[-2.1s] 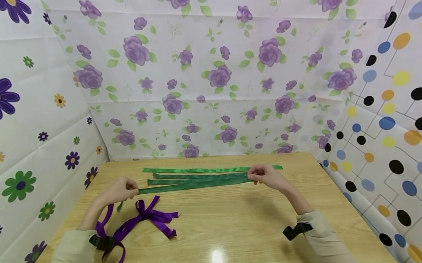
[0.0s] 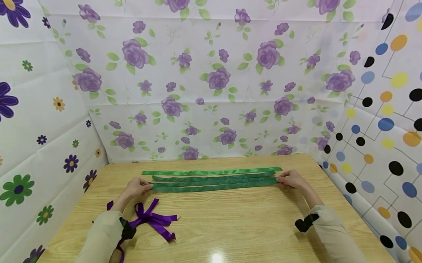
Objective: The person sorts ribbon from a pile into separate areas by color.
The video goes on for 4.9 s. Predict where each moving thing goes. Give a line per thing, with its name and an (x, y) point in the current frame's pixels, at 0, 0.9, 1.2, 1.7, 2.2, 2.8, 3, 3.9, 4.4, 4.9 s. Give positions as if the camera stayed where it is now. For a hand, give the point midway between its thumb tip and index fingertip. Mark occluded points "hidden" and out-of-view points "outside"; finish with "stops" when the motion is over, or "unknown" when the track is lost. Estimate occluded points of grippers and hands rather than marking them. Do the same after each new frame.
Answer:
purple satin ribbon: (149, 216) (149, 216) (149, 216) (149, 216) (149, 216) (149, 216) (149, 216) (158, 218) (161, 213) (170, 219)
left hand: (151, 186) (147, 186) (147, 187) (146, 188) (146, 189) (150, 197) (152, 198) (156, 214) (159, 210) (180, 215)
right hand: (272, 179) (273, 178) (271, 178) (266, 177) (259, 181) (251, 184) (249, 185) (237, 194) (228, 200) (212, 204)

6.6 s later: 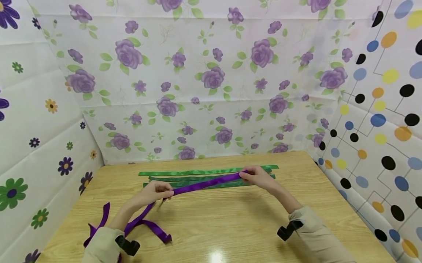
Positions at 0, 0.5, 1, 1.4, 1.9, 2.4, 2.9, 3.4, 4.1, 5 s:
purple satin ribbon: (200, 186) (207, 189) (209, 193) (210, 198) stops
purple satin ribbon: (133, 224) (133, 224) (133, 224) (133, 224) (133, 224) (133, 224) (133, 224) (133, 224) (123, 229) (148, 230)
left hand: (172, 192) (166, 197) (166, 196) (165, 200) (161, 203) (159, 198) (152, 195) (142, 206) (138, 216) (174, 209)
right hand: (237, 175) (246, 178) (248, 186) (250, 191) (251, 193) (252, 192) (249, 184) (243, 182) (235, 188) (219, 198)

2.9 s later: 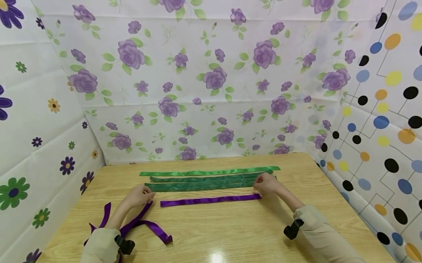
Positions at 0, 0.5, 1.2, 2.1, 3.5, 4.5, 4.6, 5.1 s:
purple satin ribbon: (128, 227) (128, 227) (126, 230) (152, 231) (177, 206) (210, 192) (210, 195) (214, 206)
left hand: (153, 195) (143, 206) (139, 216) (175, 209) (162, 212) (158, 197) (160, 197) (163, 206)
right hand: (250, 185) (245, 183) (236, 189) (220, 199) (225, 191) (258, 187) (258, 188) (260, 196)

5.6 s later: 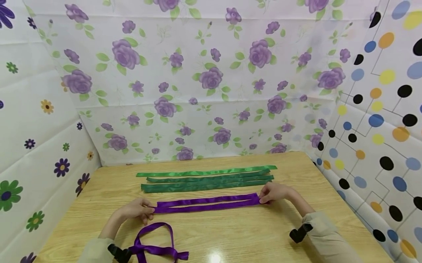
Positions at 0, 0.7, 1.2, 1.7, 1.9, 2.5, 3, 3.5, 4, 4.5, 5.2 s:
long purple satin ribbon: (140, 247) (140, 247) (140, 247) (140, 247) (140, 247) (137, 244) (154, 232) (172, 237) (181, 233) (175, 225) (169, 231)
left hand: (154, 210) (153, 210) (149, 208) (149, 215) (150, 218) (149, 225) (162, 213) (181, 216) (196, 208) (198, 209) (179, 224)
right hand: (258, 200) (260, 198) (257, 190) (247, 187) (243, 190) (232, 199) (220, 207) (207, 210) (202, 203) (205, 209) (224, 199)

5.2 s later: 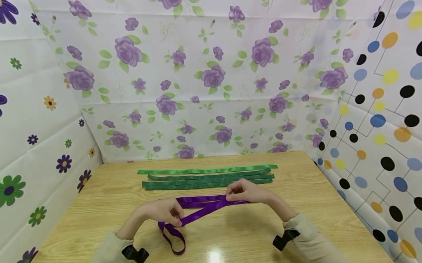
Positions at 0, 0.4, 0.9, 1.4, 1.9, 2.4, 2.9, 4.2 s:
long purple satin ribbon: (173, 226) (173, 206) (182, 193) (188, 195) (195, 193) (200, 191) (199, 183) hidden
left hand: (180, 222) (163, 208) (153, 196) (162, 198) (161, 199) (148, 200) (138, 188) unknown
right hand: (225, 198) (232, 191) (237, 191) (244, 183) (251, 179) (257, 178) (260, 176) unknown

